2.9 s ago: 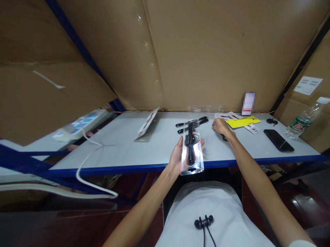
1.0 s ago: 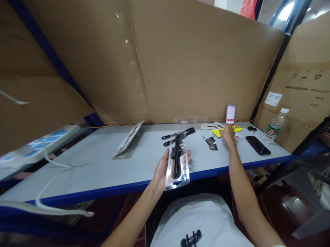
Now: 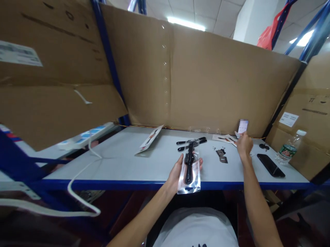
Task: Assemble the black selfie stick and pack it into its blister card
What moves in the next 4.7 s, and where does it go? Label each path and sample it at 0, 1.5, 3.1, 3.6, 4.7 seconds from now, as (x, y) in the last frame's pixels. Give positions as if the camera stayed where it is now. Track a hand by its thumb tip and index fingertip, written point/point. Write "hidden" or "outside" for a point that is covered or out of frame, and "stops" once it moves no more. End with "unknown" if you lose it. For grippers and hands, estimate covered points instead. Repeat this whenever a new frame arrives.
clear blister with black stick: (189, 170) (169, 156) (162, 144) (150, 147) (195, 167)
printed card with yellow back: hidden (214, 201) (181, 184) (175, 178) (195, 166)
left hand: (186, 154)/(194, 154) (152, 148)/(162, 144) (157, 154)/(176, 148) (147, 156)/(168, 147) (190, 163)/(206, 169)
right hand: (243, 136)/(241, 135) (202, 185)/(195, 187) (187, 188)/(186, 195) (194, 205)/(193, 207) (205, 172)/(206, 180)

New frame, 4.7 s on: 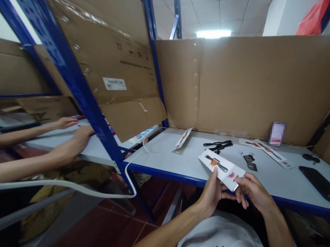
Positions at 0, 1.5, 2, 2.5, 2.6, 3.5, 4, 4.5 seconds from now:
clear blister with black stick: (221, 170) (187, 146) stops
printed card with yellow back: (222, 169) (187, 144) stops
black two-handled stick: (221, 147) (221, 147) (220, 147) (217, 138) (217, 141) (219, 160) (208, 158) (212, 160)
small black clamp piece: (217, 152) (217, 152) (217, 152) (217, 152) (217, 152) (217, 152) (217, 152) (227, 161)
left hand: (218, 165)/(233, 174) (214, 159)/(215, 154) (218, 148)/(216, 148) (216, 140)/(215, 138) (218, 140)/(216, 140) (222, 161)/(222, 160) (210, 156)/(211, 154) (213, 157)/(216, 157)
right hand: (233, 177)/(233, 185) (261, 166)/(259, 172) (261, 166)/(258, 171) (261, 167)/(257, 171) (259, 168)/(256, 167) (259, 167)/(254, 168) (243, 161)/(239, 161) (224, 166)/(222, 166)

